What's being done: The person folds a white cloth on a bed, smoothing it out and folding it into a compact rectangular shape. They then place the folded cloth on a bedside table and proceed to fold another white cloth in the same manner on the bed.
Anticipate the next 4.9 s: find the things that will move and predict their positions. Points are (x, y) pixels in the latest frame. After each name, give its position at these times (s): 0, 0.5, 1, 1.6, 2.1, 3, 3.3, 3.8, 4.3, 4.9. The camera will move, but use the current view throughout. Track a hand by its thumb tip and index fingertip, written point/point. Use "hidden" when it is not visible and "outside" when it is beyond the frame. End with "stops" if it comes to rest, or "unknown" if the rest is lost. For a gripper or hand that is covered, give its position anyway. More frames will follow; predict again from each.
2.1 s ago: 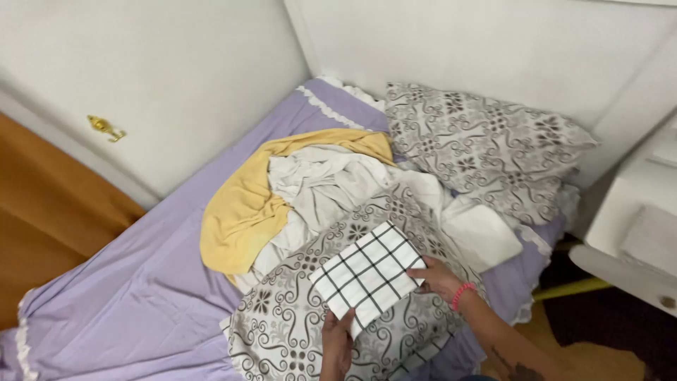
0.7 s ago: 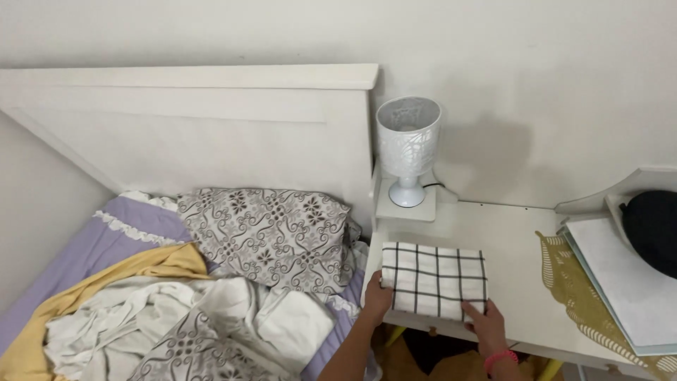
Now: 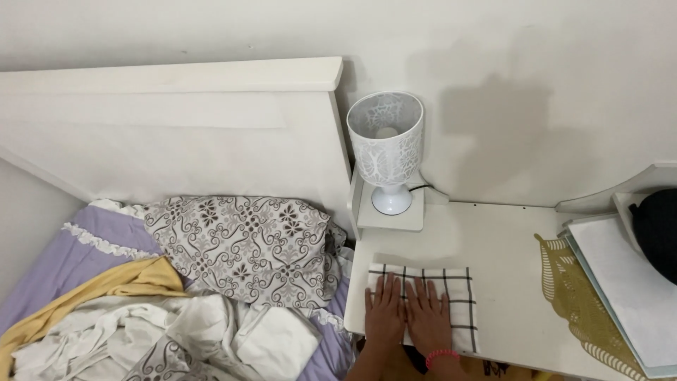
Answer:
plain white cloth: (277, 340) (277, 340) (277, 340) (277, 340) (258, 317) outside outside outside outside outside
left hand: (402, 301)/(396, 278) (383, 306)/(373, 284) (311, 354)/(291, 336) (315, 360)/(296, 337) unknown
right hand: (407, 305)/(411, 282) (448, 302)/(459, 280) (338, 334)/(336, 307) (315, 346)/(315, 318) (281, 317)/(284, 307) (197, 323)/(196, 295) (158, 364)/(153, 358) outside/(124, 380) (240, 346)/(229, 345) outside

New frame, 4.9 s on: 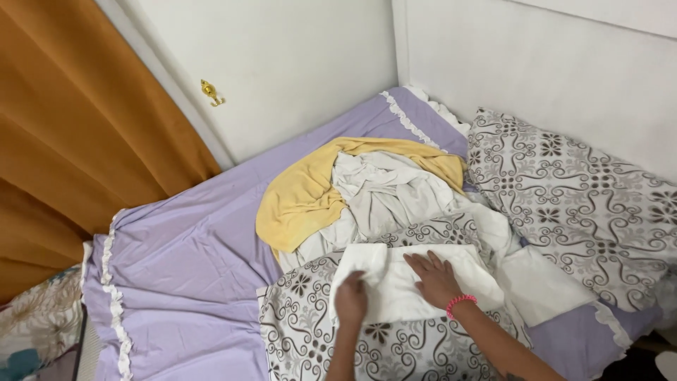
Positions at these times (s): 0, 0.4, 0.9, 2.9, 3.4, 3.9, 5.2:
plain white cloth: (415, 283) (383, 285) (407, 238) (399, 206) (410, 141) (408, 275) (377, 290)
left hand: (358, 284)/(359, 273) (320, 277)/(299, 260) (359, 256)/(358, 246) (243, 197)/(232, 191) (254, 146)/(211, 123) (268, 334)/(259, 324) (251, 344)/(259, 351)
right hand: (419, 285)/(407, 257) (407, 281)/(404, 268) (431, 216)/(427, 212) (513, 155)/(515, 135) unknown

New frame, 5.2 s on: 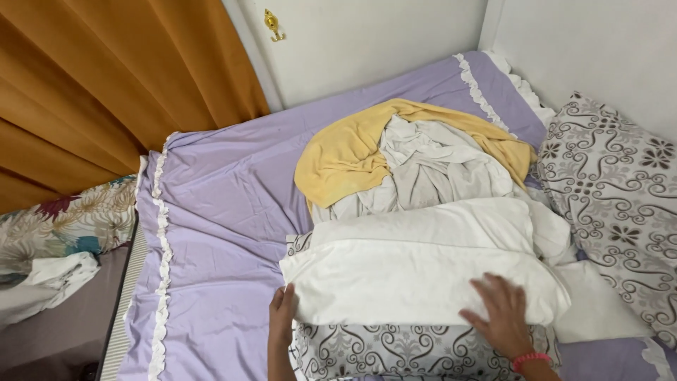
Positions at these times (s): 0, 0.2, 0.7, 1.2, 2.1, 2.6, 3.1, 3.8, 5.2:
plain white cloth: (423, 265) (422, 260) (431, 258) (437, 260) (434, 230) (450, 181) (430, 273) (427, 278) (421, 290)
left hand: (292, 286)/(298, 293) (287, 274)/(295, 277) (312, 283)/(314, 288) (353, 287)/(341, 299) (303, 207)/(303, 219) (276, 192)/(277, 185) (313, 306)/(308, 300) (292, 331)/(296, 330) (352, 323)/(342, 318)
right hand: (464, 311)/(475, 280) (453, 313)/(457, 297) (507, 294)/(522, 283) (568, 295)/(563, 305) (580, 189)/(580, 183) (654, 172)/(651, 161) (569, 289)/(572, 295) (573, 283)/(583, 292) (490, 298)/(491, 285)

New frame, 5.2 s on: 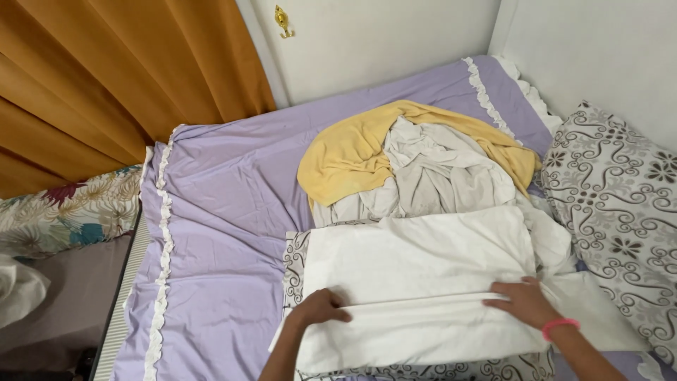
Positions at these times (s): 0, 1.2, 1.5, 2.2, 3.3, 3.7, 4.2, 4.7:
plain white cloth: (418, 291) (419, 283) (421, 286) (438, 284) (423, 279) (420, 274) (418, 268) (422, 267)
left hand: (347, 319)/(338, 313) (405, 249)/(396, 226) (393, 251)/(390, 239) (306, 241)/(301, 237) (315, 279)/(300, 278) (295, 274)/(296, 274) (302, 287)/(298, 296) (357, 284)/(351, 270)
right hand: (486, 303)/(489, 291) (412, 245)/(416, 227) (439, 254)/(445, 239) (561, 225)/(569, 215) (533, 298)/(526, 282) (542, 277)/(546, 273) (517, 271)/(527, 258) (409, 304)/(416, 273)

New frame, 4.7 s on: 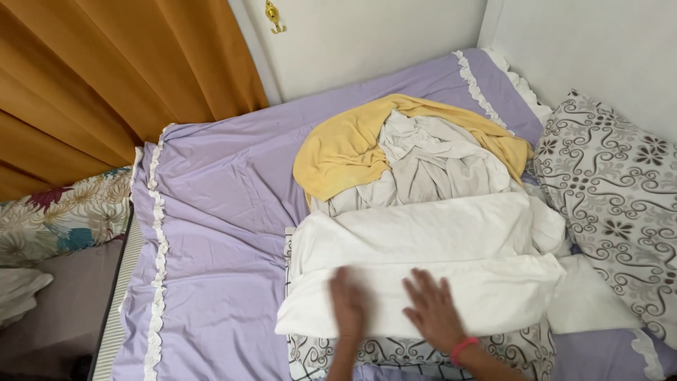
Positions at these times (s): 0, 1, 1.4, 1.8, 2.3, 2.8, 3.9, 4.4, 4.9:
plain white cloth: (418, 268) (411, 269) (411, 269) (411, 269) (411, 269) (411, 269) (425, 296) (426, 304) (420, 308)
left hand: (353, 288)/(346, 274) (357, 292)/(335, 275) (341, 289)/(318, 275) (290, 298)/(274, 295) (379, 232)/(364, 220) (390, 231)/(374, 220) (326, 264)/(330, 254) (284, 320)/(290, 300) (304, 345)/(290, 320)
right hand: (407, 306)/(412, 275) (463, 291)/(474, 267) (487, 284)/(500, 270) (497, 276)/(512, 262) (485, 242)/(505, 231) (476, 233)/(489, 215) (530, 271)/(514, 251) (568, 321)/(551, 289) (519, 336)/(510, 300)

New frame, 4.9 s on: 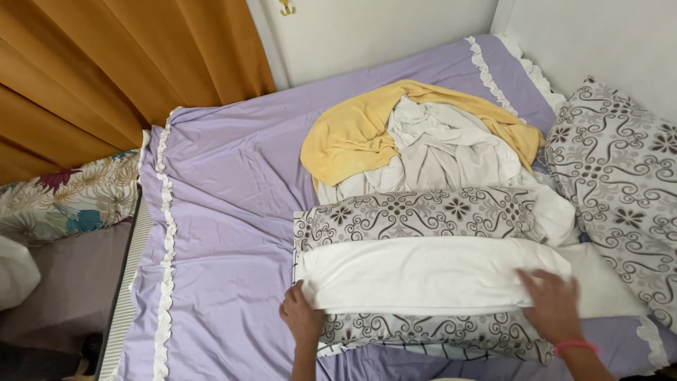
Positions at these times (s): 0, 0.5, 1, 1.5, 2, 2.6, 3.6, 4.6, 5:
plain white cloth: (432, 275) (433, 278) (428, 281) (428, 279) (429, 282) (432, 230) (411, 243) (418, 238) (410, 240)
left hand: (316, 309)/(303, 285) (329, 306)/(331, 298) (336, 299)/(335, 294) (353, 311)/(347, 298) (395, 251)/(381, 242) (360, 202)/(337, 191) (473, 254)/(452, 218) (480, 233)/(457, 202) (446, 233)/(428, 208)
right hand: (524, 306)/(517, 272) (496, 307)/(486, 295) (495, 307)/(490, 297) (482, 318)/(478, 299) (484, 265)/(485, 240) (504, 205)/(509, 190) (536, 231)/(536, 235) (533, 209)/(537, 206) (508, 210)/(531, 200)

